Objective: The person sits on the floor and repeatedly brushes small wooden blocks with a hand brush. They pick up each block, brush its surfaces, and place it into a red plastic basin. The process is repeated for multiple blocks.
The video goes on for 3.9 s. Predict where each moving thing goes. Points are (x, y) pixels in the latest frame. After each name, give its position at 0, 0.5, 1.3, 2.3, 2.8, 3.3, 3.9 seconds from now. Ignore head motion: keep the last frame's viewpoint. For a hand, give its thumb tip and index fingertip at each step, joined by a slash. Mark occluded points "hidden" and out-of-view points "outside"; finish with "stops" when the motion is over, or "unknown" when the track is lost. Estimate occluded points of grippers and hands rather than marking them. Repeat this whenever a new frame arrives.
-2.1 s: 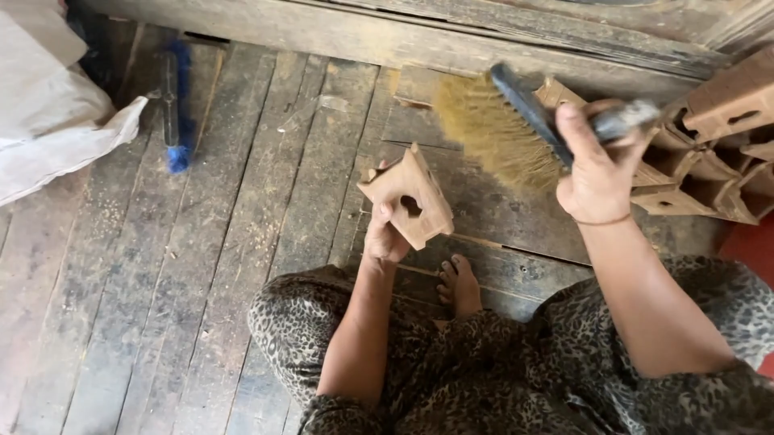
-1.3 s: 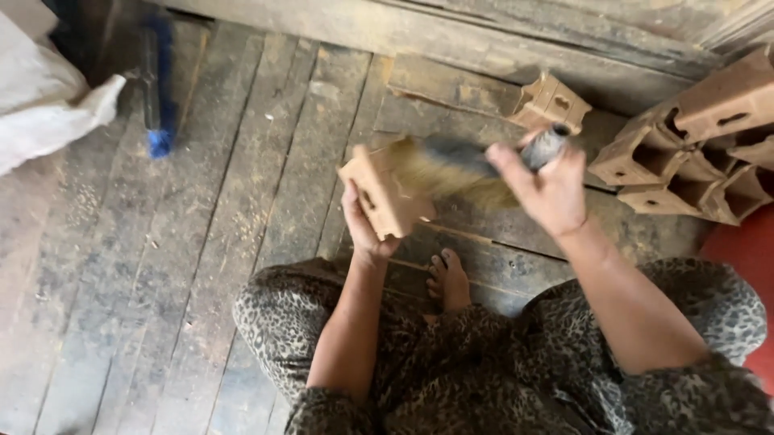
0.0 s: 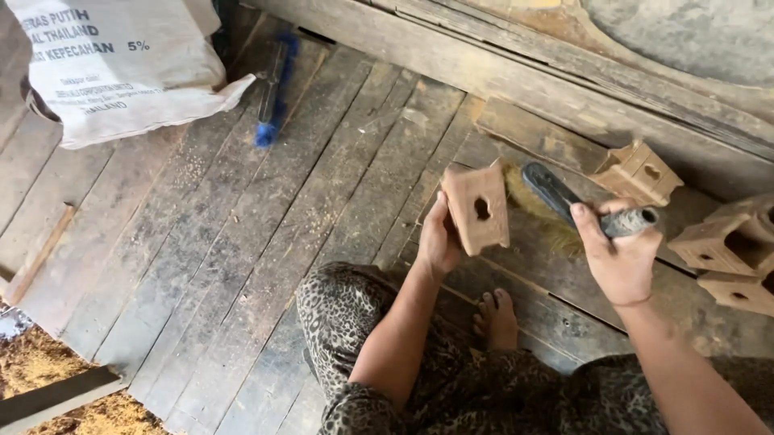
hand brush with yellow bristles: (562, 205) (586, 198) (575, 203) (737, 301) hidden hidden (566, 238)
hollow wooden block: (476, 208) (460, 215) (483, 202) outside hidden hidden hidden
hollow wooden block: (637, 174) (637, 174) (637, 174) (637, 174) (637, 174) (591, 190) (466, 177)
left hand: (437, 191)/(476, 186) (435, 205)/(463, 200) (506, 229)/(470, 186) (579, 229)/(565, 193) (621, 171)/(584, 147) (582, 205)/(568, 180) (431, 191)/(440, 174)
right hand: (578, 208)/(590, 230) (605, 189)/(617, 206) (724, 225)/(726, 198) (772, 283)/outside unknown

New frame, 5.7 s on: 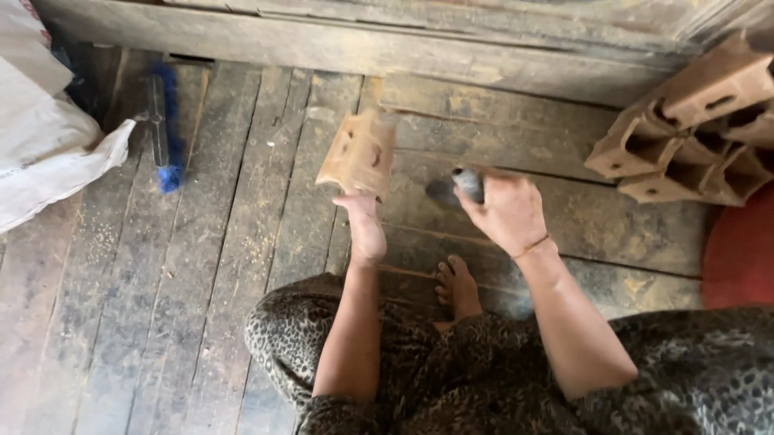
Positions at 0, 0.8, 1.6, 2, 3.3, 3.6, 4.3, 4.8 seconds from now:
hand brush with yellow bristles: (457, 188) (510, 155) (455, 171) (502, 162) (463, 182) (475, 150) (470, 172) (478, 167)
hollow wooden block: (359, 155) (426, 202) (387, 201) (386, 197) (388, 198) (389, 191) (385, 197) (369, 199)
left hand: (344, 195)/(359, 179) (430, 228)/(426, 206) (371, 199)/(390, 176) (362, 202)/(382, 184) (360, 191)/(382, 176) (352, 183)/(382, 169) (353, 190)/(376, 172) (325, 184)/(360, 159)
right hand: (457, 187)/(474, 192) (507, 163)/(523, 155) (482, 174)/(488, 167) (512, 171)/(518, 170) (485, 170)/(493, 173) (520, 158)/(529, 156) (503, 177)/(509, 167) (487, 175)/(492, 174)

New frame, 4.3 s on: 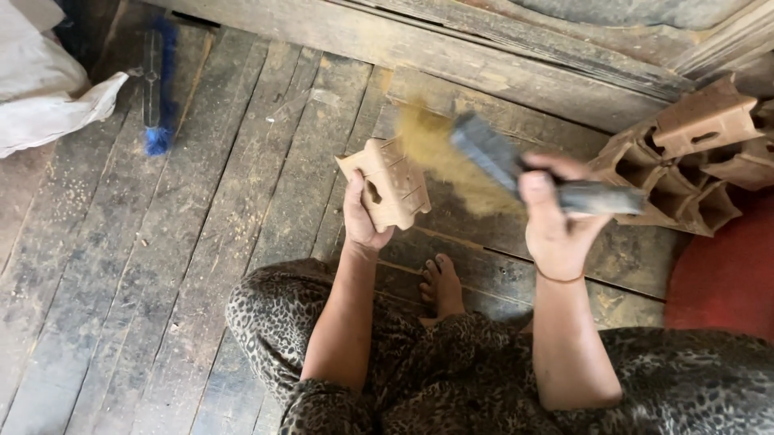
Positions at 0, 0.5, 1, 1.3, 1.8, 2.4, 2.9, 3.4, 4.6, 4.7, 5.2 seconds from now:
hand brush with yellow bristles: (484, 163) (483, 164) (479, 167) (491, 158) (465, 198) (539, 276) outside outside (551, 169) (554, 164) (535, 186)
hollow wooden block: (386, 184) (373, 182) (380, 172) (378, 182) (377, 173) (549, 213) outside hidden hidden hidden hidden
hollow wooden block: (625, 167) (625, 167) (625, 167) (625, 167) (625, 167) (625, 167) (625, 167) (586, 185) (450, 203) (448, 204) (419, 208)
left hand: (356, 171)/(380, 158) (333, 160)/(369, 140) (358, 170)/(375, 152) (337, 173)/(375, 153) (347, 169)/(382, 152) (536, 228)/(517, 153) (635, 198)/(636, 164) (589, 184)/(579, 183) (474, 221)/(427, 176) (470, 218)/(422, 173) (385, 193)/(414, 177)
right hand: (515, 171)/(522, 163) (491, 173)/(497, 173) (498, 178)/(506, 167) (507, 163)/(511, 158) (487, 206)/(500, 204) (546, 255)/(555, 241) outside outside (548, 187)/(557, 183) (562, 188)/(571, 183) (541, 183)/(551, 182)

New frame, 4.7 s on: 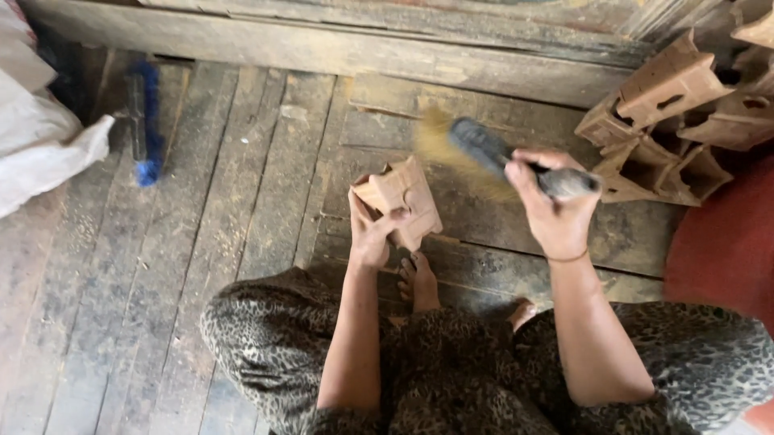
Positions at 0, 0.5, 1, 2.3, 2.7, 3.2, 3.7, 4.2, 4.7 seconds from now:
hand brush with yellow bristles: (484, 151) (482, 175) (434, 208) (453, 187) (487, 163) (462, 182) (449, 194) (506, 159) (480, 245)
hollow wooden block: (400, 202) (374, 208) (375, 208) (381, 200) (385, 202) (369, 195) (384, 205) (340, 193) (476, 181)
left hand: (416, 214)/(371, 174) (334, 197)/(364, 179) (337, 198)/(368, 180) (337, 189)/(364, 172) (354, 194)/(375, 174) (330, 190)/(358, 170) (349, 191)/(379, 177) (297, 176)/(335, 160) (486, 214)/(483, 151)
right hand: (496, 174)/(503, 169) (487, 171)/(497, 169) (507, 188)/(491, 186) (467, 188)/(469, 183) (521, 168)/(525, 162) (479, 182)/(482, 180) (489, 174)/(497, 178) (514, 167)/(526, 169) (488, 220)/(533, 152)

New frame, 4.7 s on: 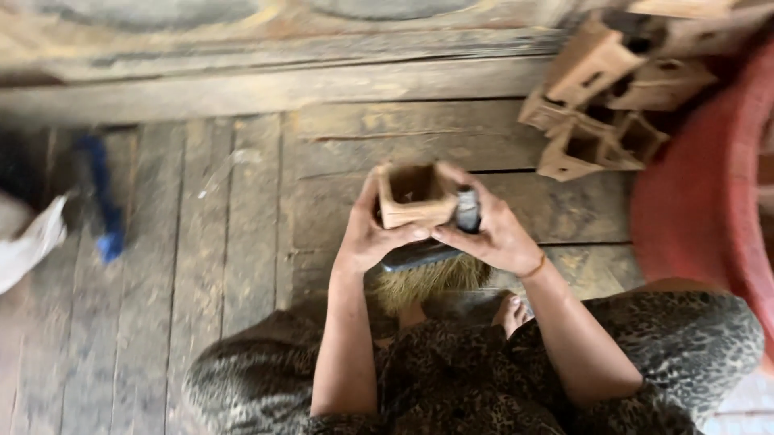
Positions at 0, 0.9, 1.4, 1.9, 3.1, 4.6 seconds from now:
hand brush with yellow bristles: (429, 260) outside (604, 130) (392, 189) (471, 165) (428, 165)
hollow wooden block: (415, 197) outside hidden hidden hidden hidden
hollow wooden block: (590, 63) (615, 43) (466, 150) (357, 170) (381, 215) (349, 191)
left hand: (424, 230)/(412, 169) (600, 48)/(616, 23) (459, 145)/(455, 144) (327, 197)/(339, 182) (371, 239)/(376, 234) (326, 211)/(328, 179)
right hand: (434, 232)/(453, 163) outside (599, 170)/(651, 139) (424, 197)/(431, 179) (465, 166)/(478, 167) (444, 168)/(450, 165)

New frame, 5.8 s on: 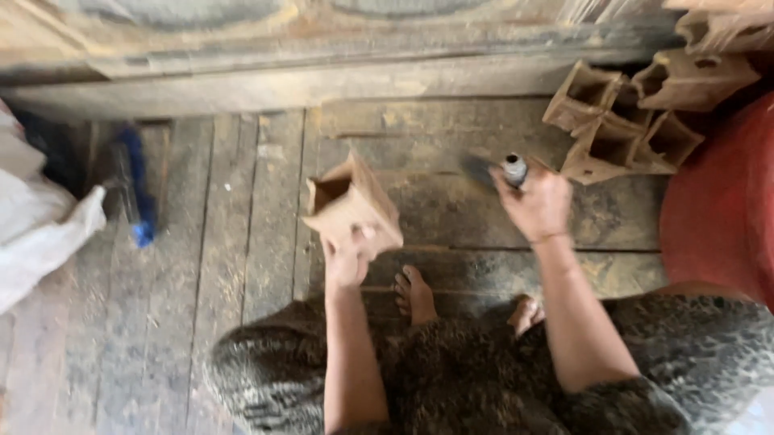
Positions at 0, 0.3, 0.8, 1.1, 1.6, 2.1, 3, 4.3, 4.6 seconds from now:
hand brush with yellow bristles: (498, 172) (470, 280) outside outside (535, 137) (417, 188) (461, 163) (414, 194) (420, 200)
hollow wooden block: (353, 208) (442, 189) outside hidden hidden hidden hidden hidden hidden
hollow wooden block: (601, 150) (601, 150) (601, 150) (615, 144) (501, 139) (351, 167) (331, 203) (350, 223) (350, 224)
left hand: (369, 215)/(343, 179) (459, 233)/(436, 151) (622, 137)/(609, 112) (577, 186)/(608, 156) (477, 153)/(486, 163) (319, 195)/(356, 207) (347, 232)/(348, 223) (360, 243)/(294, 199) (336, 248)/(327, 203)
right hand: (490, 168)/(498, 166) (477, 242)/(477, 216) outside outside (598, 160)/(597, 159) (445, 202)/(449, 192) (488, 167)/(515, 170) (456, 179)/(463, 175) (441, 186)/(448, 186)

